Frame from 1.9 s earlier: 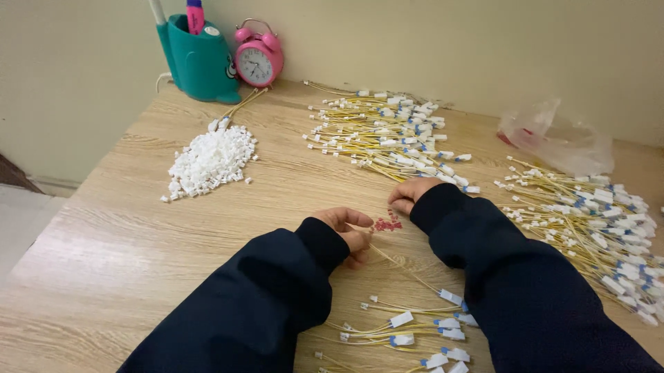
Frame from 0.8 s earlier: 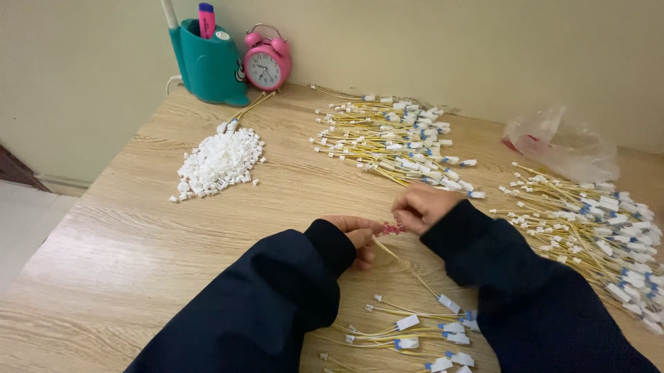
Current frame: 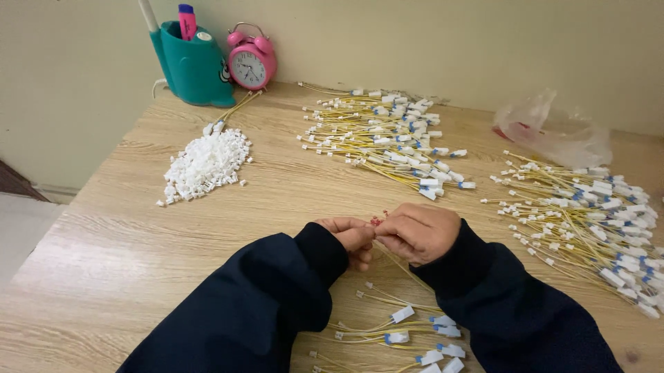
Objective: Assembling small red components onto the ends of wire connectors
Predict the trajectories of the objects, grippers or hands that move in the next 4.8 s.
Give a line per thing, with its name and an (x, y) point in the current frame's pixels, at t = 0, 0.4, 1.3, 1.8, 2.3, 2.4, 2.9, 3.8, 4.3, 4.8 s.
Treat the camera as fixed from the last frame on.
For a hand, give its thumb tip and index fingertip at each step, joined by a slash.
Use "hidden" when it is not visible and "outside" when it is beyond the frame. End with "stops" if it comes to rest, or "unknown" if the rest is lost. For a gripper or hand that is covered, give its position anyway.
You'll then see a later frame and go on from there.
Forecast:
yellow wire with white and blue connector: (404, 269) (398, 261) hidden hidden (404, 270) (404, 271) (409, 266) (403, 237) stops
left hand: (374, 233)/(374, 234) (372, 226)/(374, 226) (373, 229)/(374, 231) (372, 226)/(374, 227) (372, 234)/(375, 234) (372, 234)/(376, 234) (375, 228)/(378, 229) (370, 228)/(367, 212) (370, 229)/(365, 215) (372, 229)/(363, 218)
right hand: (383, 239)/(375, 232) (379, 228)/(378, 225) (381, 237)/(372, 227) (375, 234)/(373, 231) (373, 234)/(377, 225) (375, 234)/(378, 223) (386, 227)/(387, 218) (380, 231)/(378, 224) stops

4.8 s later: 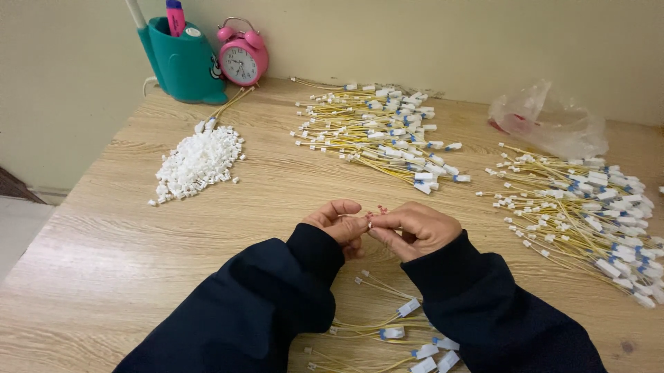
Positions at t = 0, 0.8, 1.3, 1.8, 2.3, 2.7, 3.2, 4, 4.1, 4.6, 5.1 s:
yellow wire with white and blue connector: (398, 232) (406, 231) (411, 236) (407, 235) (407, 236) (409, 236) (419, 277) (418, 305) stops
yellow wire with white and blue connector: (386, 172) (386, 172) (386, 172) (386, 172) (386, 172) (386, 172) (386, 172) (386, 174) (386, 175) (384, 182) (391, 193)
left hand: (367, 223)/(358, 212) (365, 221)/(357, 210) (373, 224)/(366, 215) (362, 217)/(365, 212) (361, 221)/(367, 216) (371, 224)/(373, 218) (377, 256)/(384, 241) (385, 298)/(384, 295) (384, 292)/(385, 288) (333, 196)/(324, 184) (333, 195)/(338, 188)
right hand: (373, 226)/(372, 218) (378, 227)/(374, 214) (380, 232)/(379, 219) (380, 224)/(377, 211) (379, 225)/(376, 218) (380, 226)/(381, 216) (402, 245)/(401, 243) (417, 195)/(425, 181) (418, 194)/(426, 185) (430, 200)/(437, 188) (443, 208)/(449, 193)

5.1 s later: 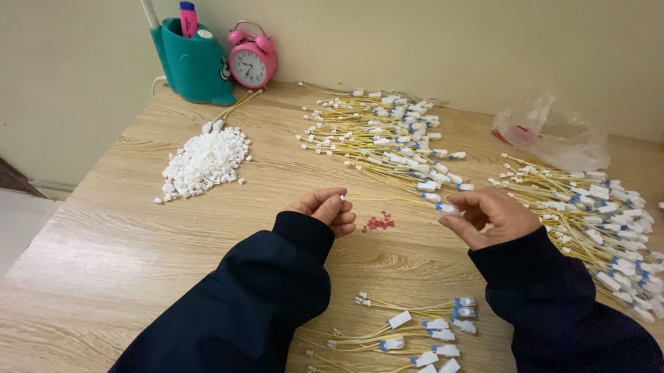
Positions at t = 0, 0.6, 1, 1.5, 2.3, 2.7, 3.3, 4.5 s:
yellow wire with white and blue connector: (396, 199) (401, 204) (399, 207) (402, 207) (391, 248) (386, 263) stops
left hand: (338, 199)/(343, 192) (341, 199)/(345, 192) (342, 199)/(345, 194) (343, 201)/(347, 197) (356, 221)/(354, 208) (353, 241)/(355, 221) stops
right hand: (447, 216)/(454, 200) (465, 200)/(462, 202) (455, 203)/(452, 212) (461, 196)/(455, 215) (423, 220)/(420, 215) (398, 208)/(394, 206) (398, 210)/(392, 207) (403, 214)/(398, 213)

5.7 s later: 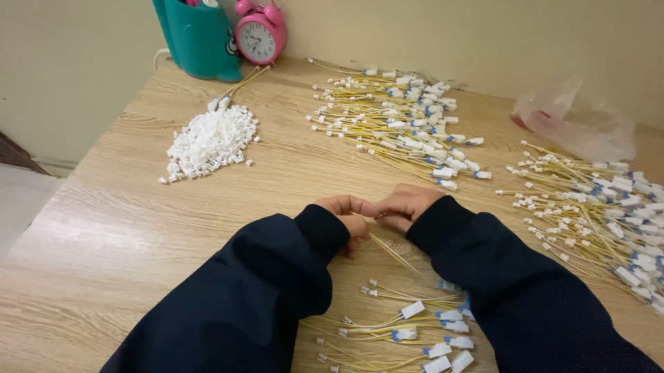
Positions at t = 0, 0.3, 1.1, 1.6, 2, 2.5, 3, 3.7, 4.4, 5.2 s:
yellow wire with white and blue connector: (400, 259) (400, 258) (415, 250) (398, 238) (399, 241) (404, 246) (410, 252) (416, 256) (424, 238) (424, 238)
small red component: hidden hidden (400, 207) (394, 216) (394, 216) (397, 211) (395, 220) stops
left hand: (365, 234)/(374, 215) (366, 232)/(375, 214) (387, 228)/(390, 218) (392, 219)/(393, 219) (393, 216)/(397, 222) (391, 215)/(394, 218) (391, 221)/(393, 225) (388, 220)/(390, 216) (387, 217)/(380, 208) (387, 216)/(381, 204)
right hand: (378, 218)/(372, 213) (376, 218)/(372, 217) (405, 210)/(402, 215) (399, 213)/(395, 209) (401, 213)/(395, 209) (407, 215)/(401, 205) (402, 223)/(395, 211) (410, 223)/(408, 216) (400, 220)/(398, 218) (401, 219)/(402, 213)

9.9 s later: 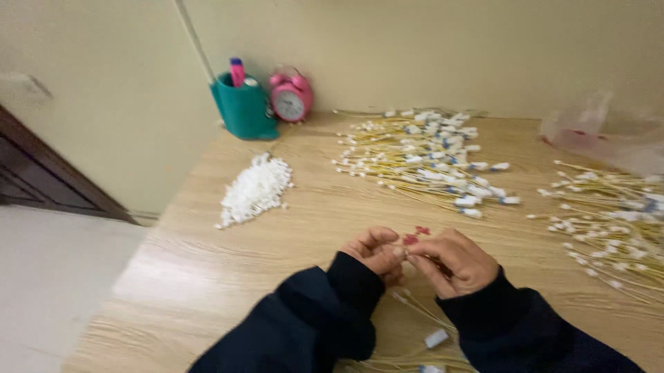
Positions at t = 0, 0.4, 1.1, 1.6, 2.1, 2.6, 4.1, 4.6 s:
yellow wire with white and blue connector: (439, 268) (436, 271) (443, 270) (442, 269) (444, 271) (445, 270) (451, 268) (454, 268)
left hand: (401, 254)/(393, 240) (396, 250)/(389, 242) (405, 251)/(396, 243) (406, 252)/(396, 242) (408, 253)/(399, 244) (406, 252)/(397, 242) (408, 253)/(401, 240) (411, 254)/(407, 238)

